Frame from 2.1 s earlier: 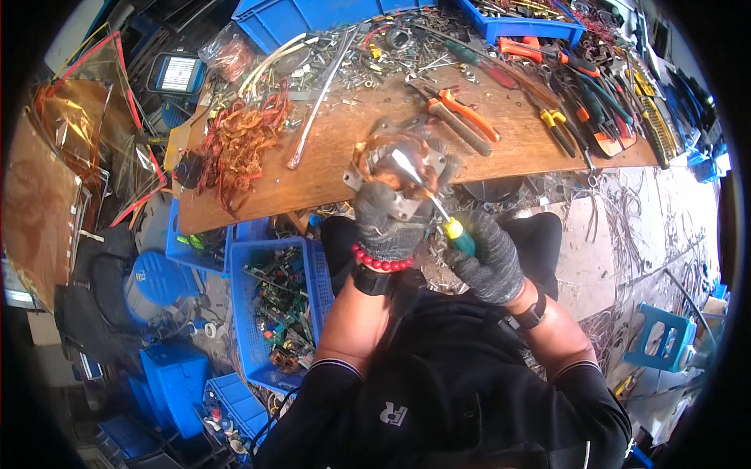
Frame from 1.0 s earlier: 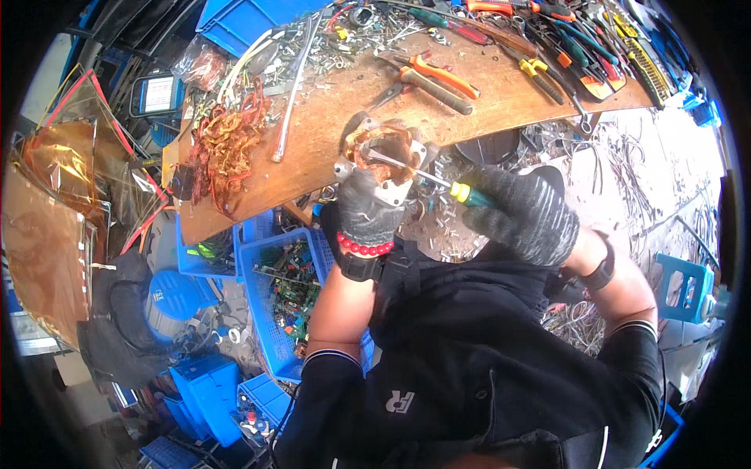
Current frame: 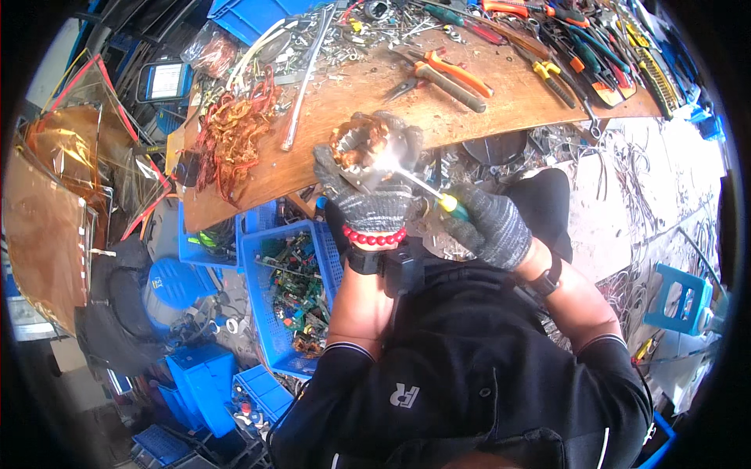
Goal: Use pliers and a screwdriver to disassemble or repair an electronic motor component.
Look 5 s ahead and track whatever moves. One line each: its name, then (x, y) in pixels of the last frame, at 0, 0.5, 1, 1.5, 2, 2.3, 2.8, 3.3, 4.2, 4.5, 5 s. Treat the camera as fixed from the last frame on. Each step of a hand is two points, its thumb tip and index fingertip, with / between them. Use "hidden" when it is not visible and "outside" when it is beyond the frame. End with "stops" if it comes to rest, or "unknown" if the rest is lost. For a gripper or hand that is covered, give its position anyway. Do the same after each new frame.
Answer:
motor stator with copper windings: (364, 149) (324, 119) (348, 117) (371, 112) (357, 114) (343, 120) stops
green and yellow screwdriver: (439, 197) (511, 80) (504, 63) (504, 63) (504, 63) (504, 63) (504, 63) (504, 63) hidden hidden hidden
orange-handled end-cutting pincers: (446, 76) (446, 76) (441, 74) (433, 62) (510, 73) (521, 122) (479, 185) (422, 162) (382, 126) (390, 64) (383, 83)
left hand: (306, 154)/(362, 116) (278, 117)/(329, 96) (313, 107)/(348, 98) (365, 93)/(373, 87) (336, 93)/(326, 98) (284, 115)/(279, 114) (483, 256)/(479, 205) (454, 215)/(449, 209) (444, 197)/(441, 188) (374, 175)/(336, 148) (376, 129)/(323, 112)
right hand: (446, 225)/(446, 194) (524, 110)/(527, 83) (465, 105)/(474, 80) (443, 79)/(453, 70) (504, 110)/(500, 106) (509, 151)/(506, 148) (459, 226)/(456, 194) (454, 170)/(448, 161) (423, 112)/(417, 102) (393, 52)/(425, 46) (414, 88)/(394, 75)

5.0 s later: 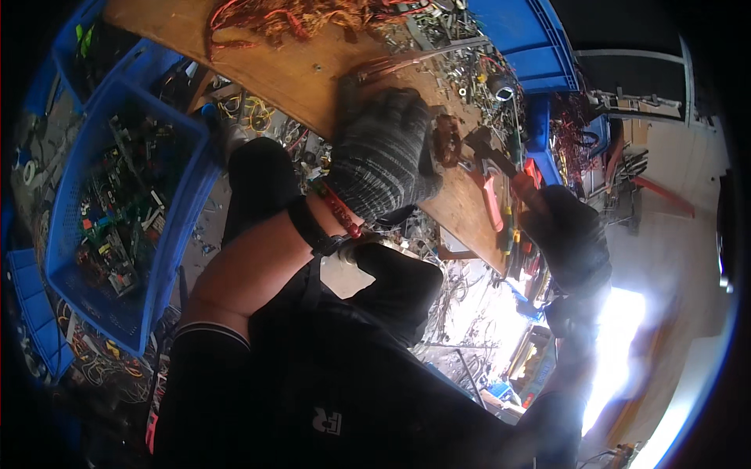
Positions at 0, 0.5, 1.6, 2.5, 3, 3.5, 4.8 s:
motor stator with copper windings: (441, 143) (444, 146) (444, 152) (443, 149) (447, 143) (455, 141) (481, 160)
orange-handled end-cutting pincers: (505, 178) (500, 187) (489, 190) (455, 198) (444, 193) (441, 194) (443, 212)
left hand: (433, 170)/(424, 104) (435, 173)/(433, 101) (433, 177)/(443, 111) (426, 162)/(440, 116) (424, 161)/(446, 118) (440, 173)/(448, 107) (425, 234)/(435, 225)
right hand: (527, 221)/(517, 187) (513, 222)/(511, 195) (503, 229)/(504, 207) (485, 245)/(480, 226) (475, 244)/(468, 224) (458, 245)/(460, 221) (434, 264)/(430, 237)

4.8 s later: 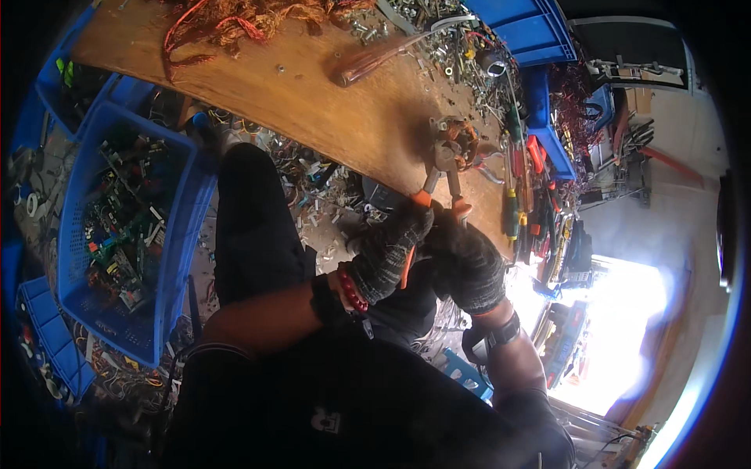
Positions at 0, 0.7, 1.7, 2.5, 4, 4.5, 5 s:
motor stator with copper windings: (458, 141) (458, 141) (458, 141) (458, 141) (533, 216) (499, 204) (440, 153)
orange-handled end-cutting pincers: (440, 202) (429, 215) (401, 220) (407, 217) (487, 287) (452, 264) (502, 206)
left hand: (421, 227)/(433, 216) (401, 247)/(398, 214) (399, 245)/(394, 219) (400, 252)/(396, 231) (513, 189)/(514, 170) (500, 155)/(493, 138) (443, 113)/(434, 92)
right hand: (434, 257)/(428, 229) (432, 267)/(403, 248) (364, 254)/(349, 239) (383, 262)/(368, 248) (456, 341)/(436, 292) (429, 268)/(439, 250) (474, 227)/(493, 213)

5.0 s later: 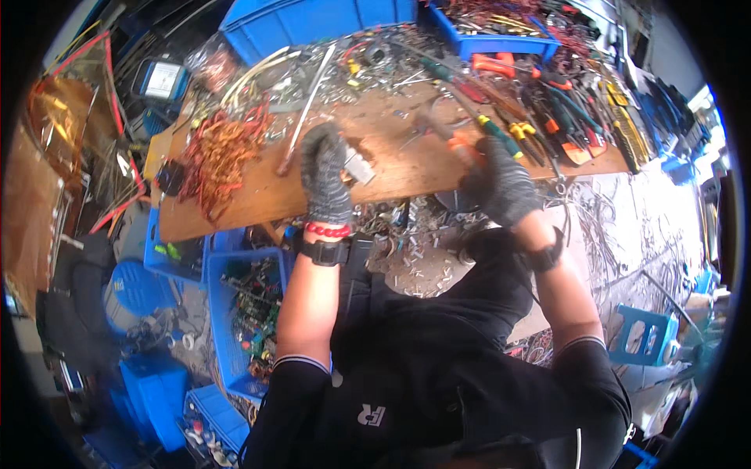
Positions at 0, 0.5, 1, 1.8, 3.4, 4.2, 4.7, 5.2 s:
motor stator with copper windings: (353, 162) (344, 164) (345, 166) (345, 160) (338, 174) (337, 165) (348, 183) (349, 195)
green and yellow screwdriver: (483, 121) (483, 121) (493, 112) (405, 194) (383, 190) (386, 173) (404, 199) (417, 222)
orange-handled end-cutting pincers: (458, 144) (403, 137) (421, 142) stops
left hand: (330, 141)/(331, 129) (336, 151)/(323, 139) (335, 149)/(323, 137) (337, 146)/(321, 137) (331, 161)/(323, 148) (333, 163)/(316, 137) (303, 178)/(361, 150) (316, 196)/(347, 160)
right hand: (465, 178)/(477, 152) (428, 154)/(429, 126) (496, 121)/(508, 118) (409, 213)/(409, 198) (384, 210)/(386, 190) (391, 195)/(391, 169) (406, 222)/(405, 179) (418, 248)/(420, 213)

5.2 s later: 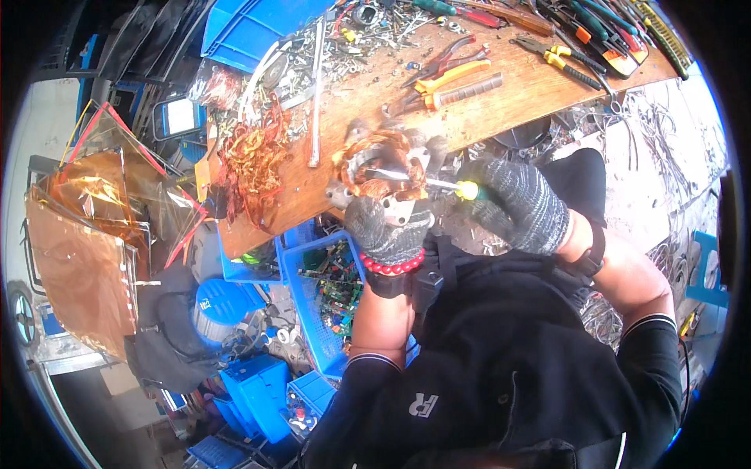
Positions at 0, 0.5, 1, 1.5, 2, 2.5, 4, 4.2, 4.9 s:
motor stator with copper windings: (380, 172) (396, 199) (458, 226) (390, 175) (383, 176) (373, 180) (368, 180) (346, 173) (345, 142)
green and yellow screwdriver: (458, 188) (486, 212) (509, 218) (513, 199) (491, 209) (490, 205) (509, 72) (517, 21) (522, 34)
left hand: (341, 188)/(363, 139) (395, 194)/(404, 162) (450, 242)/(455, 188) (359, 196)/(376, 144) (343, 187)/(369, 140) (356, 192)/(350, 141) (324, 198)/(352, 151) (307, 192)/(331, 148) (332, 149)/(334, 125)
right hand: (469, 213)/(462, 173) (489, 236)/(493, 205) (520, 228)/(536, 207) (518, 216)/(526, 201) (495, 230)/(502, 209) (492, 224)/(503, 204) (527, 101)/(524, 71) (533, 34)/(528, 14) (461, 92)/(463, 74)

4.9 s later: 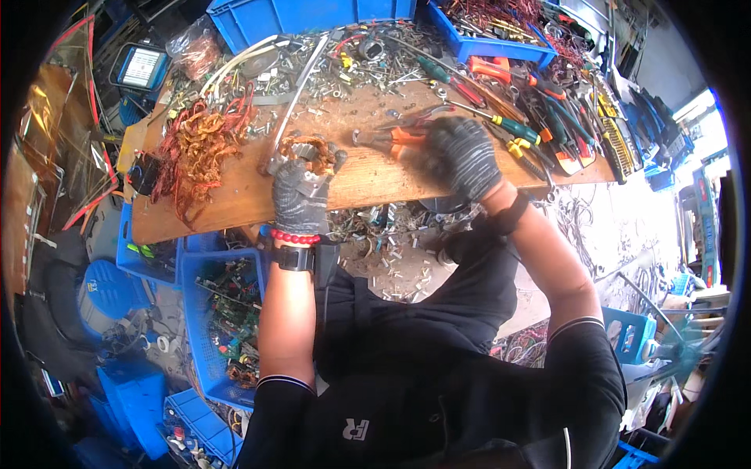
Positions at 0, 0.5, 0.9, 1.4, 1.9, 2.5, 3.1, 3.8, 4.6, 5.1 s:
motor stator with copper windings: (305, 159) (294, 158) (298, 158) (322, 190) (339, 202) (344, 209) (351, 210) (344, 209) (352, 207) (367, 204)
red and black needle-nose pliers: (411, 118) (435, 112) (496, 92) (411, 206) (399, 205) (400, 228) (414, 224) (396, 236) (410, 226) (420, 227)
left hand: (291, 161)/(300, 139) (252, 158)/(298, 133) (255, 157)/(300, 132) (280, 191)/(314, 165) (353, 205)/(342, 179) (329, 222)/(332, 171) (387, 220)/(345, 180) (346, 234)/(325, 184) (299, 207)/(360, 162) (318, 191)/(370, 171)
right hand: (426, 151)/(433, 136) (439, 120)/(435, 112) (466, 130)/(461, 131) (424, 227)/(430, 207) (414, 222)/(422, 206) (395, 268)/(392, 243) (430, 244)/(431, 224) (394, 269)/(388, 259) (424, 247)/(434, 225) (426, 238)/(432, 224)

